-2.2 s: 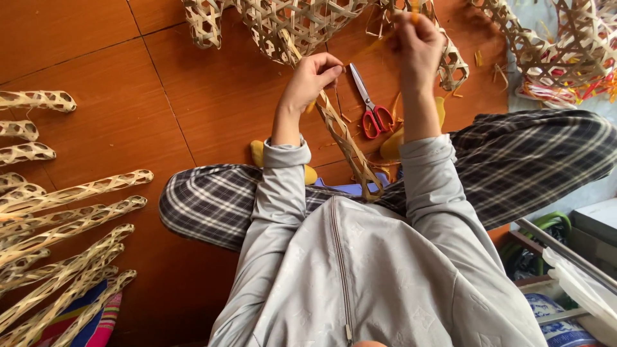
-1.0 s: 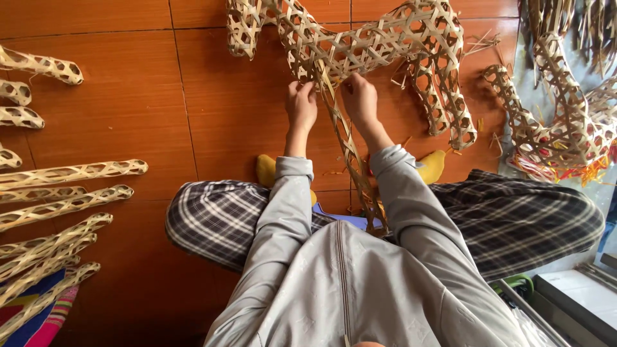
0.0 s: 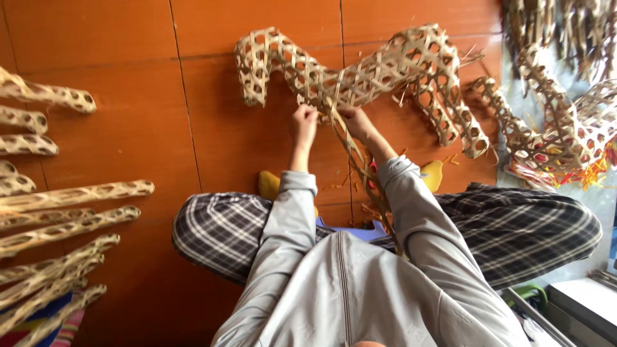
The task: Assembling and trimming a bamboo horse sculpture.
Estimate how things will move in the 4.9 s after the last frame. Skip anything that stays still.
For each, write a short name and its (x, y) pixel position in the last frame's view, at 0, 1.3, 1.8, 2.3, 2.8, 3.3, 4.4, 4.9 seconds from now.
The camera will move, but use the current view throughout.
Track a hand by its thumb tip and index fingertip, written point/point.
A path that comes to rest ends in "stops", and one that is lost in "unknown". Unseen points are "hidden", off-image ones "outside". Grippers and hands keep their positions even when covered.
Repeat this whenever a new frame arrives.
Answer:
orange plastic tie strip: hidden (314, 111) (320, 112) (321, 110) (318, 100) (324, 96) hidden hidden
left hand: (316, 109)/(315, 111) (333, 112)/(330, 108) (324, 109)/(325, 103) (320, 99)/(323, 107) (318, 93)/(322, 102) (323, 106)/(323, 103) (319, 109)/(316, 105) (324, 119)/(319, 109)
right hand: (332, 115)/(330, 111) (332, 115)/(332, 108) (325, 109)/(325, 104) (330, 107)/(335, 103) (320, 103)/(319, 103) (324, 107)/(329, 107) (323, 109)/(321, 113) (322, 101)/(330, 97)

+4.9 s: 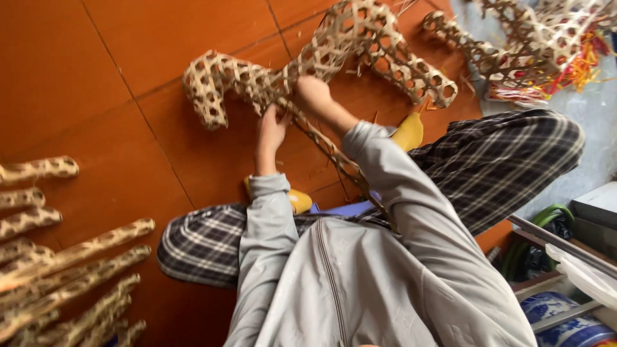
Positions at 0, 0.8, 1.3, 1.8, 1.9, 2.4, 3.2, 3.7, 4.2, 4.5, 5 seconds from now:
woven bamboo horse with a long front leg: (318, 58) (315, 90) (316, 87) (311, 84) (312, 85) (316, 80) (316, 80) (308, 87) (269, 36) (248, 11) (256, 65)
red-handled scissors: hidden (357, 134) (334, 135) (314, 135) (315, 135) (363, 132) (321, 145) stops
orange plastic tie strip: hidden (279, 104) (280, 107) (298, 117) (305, 117) (316, 109) (322, 107) (312, 126) (317, 98) (249, 95) (226, 103)
left hand: (291, 114)/(283, 106) (288, 112)/(287, 116) (289, 108)/(286, 112) (308, 118)/(306, 123) (314, 118)/(312, 123) (316, 105)/(318, 104) (311, 118)/(308, 106) (267, 111)/(266, 111) (198, 67)/(204, 69) (195, 73)/(196, 70) (208, 110)/(188, 92)
right hand: (283, 98)/(290, 91) (354, 148)/(361, 142) (331, 156)/(341, 133) (301, 144)/(309, 132) (303, 142)/(311, 136) (358, 140)/(368, 131) (329, 117)/(331, 112) (320, 130)/(324, 134) (319, 113)/(320, 118) (259, 114)/(253, 98) (246, 111)/(230, 91)

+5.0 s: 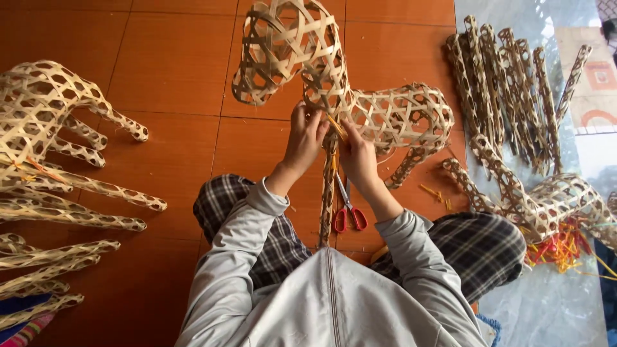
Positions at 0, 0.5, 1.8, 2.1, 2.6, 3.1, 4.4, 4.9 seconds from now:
woven bamboo horse with a long front leg: (371, 114) (370, 121) (378, 134) (383, 144) (377, 135) (367, 121) (375, 121) (374, 125)
orange plastic tie strip: (335, 125) (331, 132) (333, 134) (343, 126) (348, 124) (351, 116) (337, 118) (330, 119)
left hand: (327, 121)/(325, 105) (328, 121)/(325, 115) (331, 129)/(333, 120) (328, 121)/(325, 107) (334, 123)/(333, 114) (334, 122)/(329, 114) (336, 129)/(333, 121) (331, 133)/(332, 118)
right hand: (344, 138)/(344, 120) (330, 148)/(335, 120) (335, 145)/(336, 115) (331, 142)/(339, 113) (359, 141)/(356, 119) (357, 135)/(361, 140) (342, 121)/(344, 123) (334, 119)/(329, 115)

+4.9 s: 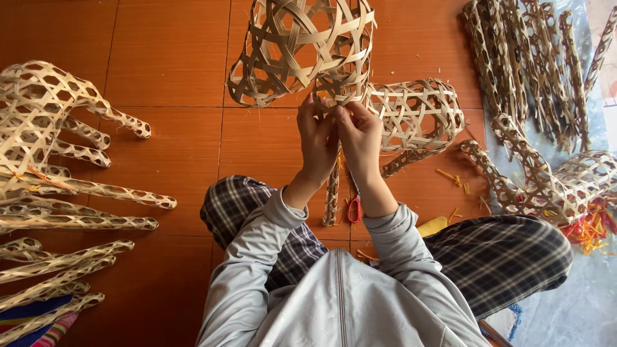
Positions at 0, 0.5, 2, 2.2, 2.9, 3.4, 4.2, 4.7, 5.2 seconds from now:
woven bamboo horse with a long front leg: (381, 111) (383, 112) (379, 110) (380, 110) (382, 113) (379, 112) (388, 124) (382, 116) (371, 110)
orange plastic tie strip: (333, 108) (330, 104) (351, 120) (350, 121) (343, 131) (340, 125) (345, 132) (341, 131) (339, 135)
left hand: (335, 123)/(335, 107) (331, 124)/(327, 113) (344, 125)/(341, 122) (345, 128)/(341, 120) (344, 141)/(334, 139) (331, 131)/(330, 125) (343, 147)/(339, 145) (340, 144)/(335, 133) (332, 138)/(328, 136)
right hand: (338, 108)/(332, 103) (342, 110)/(336, 104) (356, 127)/(356, 124) (352, 132)/(357, 134) (343, 142)/(347, 138) (346, 131)/(347, 126) (360, 134)/(362, 136) (353, 143)/(352, 137) (351, 150)/(353, 148)

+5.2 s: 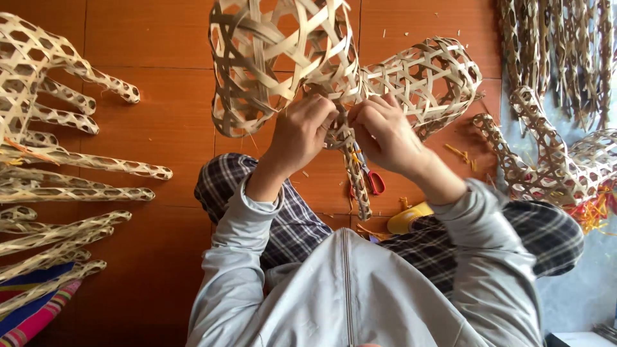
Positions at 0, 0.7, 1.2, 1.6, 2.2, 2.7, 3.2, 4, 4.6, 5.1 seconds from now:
woven bamboo horse with a long front leg: (381, 87) (390, 107) (395, 102) (394, 93) (359, 97) (375, 93) (351, 63) stops
orange plastic tie strip: (343, 114) (340, 110) (339, 98) (340, 103) (309, 82) hidden hidden (283, 31) stops
woven bamboo leg tube: hidden hidden hidden hidden hidden hidden hidden hidden (527, 94) (517, 102)
left hand: (336, 117)/(331, 115) (339, 129)/(327, 125) (340, 110)/(333, 106) (333, 118)/(333, 110) (326, 107)/(317, 106) (304, 97)/(298, 80) (312, 130)/(302, 120) (335, 172)/(309, 152) (329, 164)/(298, 145) (327, 172)/(294, 144)
right hand: (356, 131)/(359, 129) (352, 132)/(352, 128) (350, 114)/(342, 95) (360, 106)/(355, 98) (339, 203)/(352, 176) (355, 165)/(365, 160) (377, 126)/(387, 111) (514, 113)/(530, 108) (499, 126)/(506, 124) (514, 142)/(526, 137)

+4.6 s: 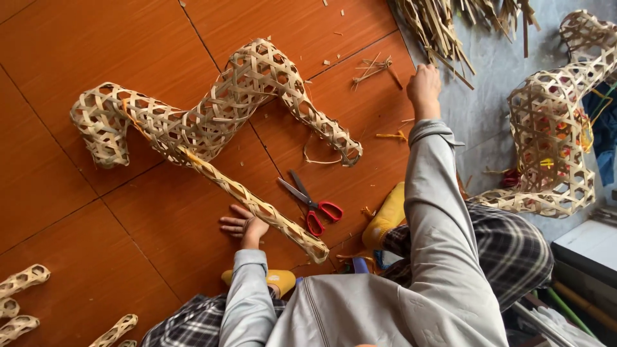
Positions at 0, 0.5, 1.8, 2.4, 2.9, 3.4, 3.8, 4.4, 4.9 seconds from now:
woven bamboo horse with a long front leg: (217, 118) (217, 118) (217, 118) (217, 118) (204, 95) (304, 73) (314, 91) (310, 99) (333, 81)
woven bamboo leg tube: (422, 29) (417, 40) (161, 307) (144, 286) (58, 263) (156, 234) (196, 255) (258, 256) (185, 295)
left hand: (270, 205)/(228, 205) (271, 216)/(223, 208) (235, 206)/(227, 187) (170, 212)/(159, 194) (74, 263)/(56, 246) (184, 222)/(144, 192) (214, 233)/(211, 224) (283, 218)/(267, 202) (245, 229)/(229, 218)
right hand: (412, 77)/(418, 71) (434, 85)/(443, 73) (270, 207)/(269, 202) (216, 184)/(204, 179) (214, 153)/(213, 140) (316, 156)/(314, 135) (332, 166)/(324, 142) (306, 184)/(302, 166) (339, 165)/(334, 148)

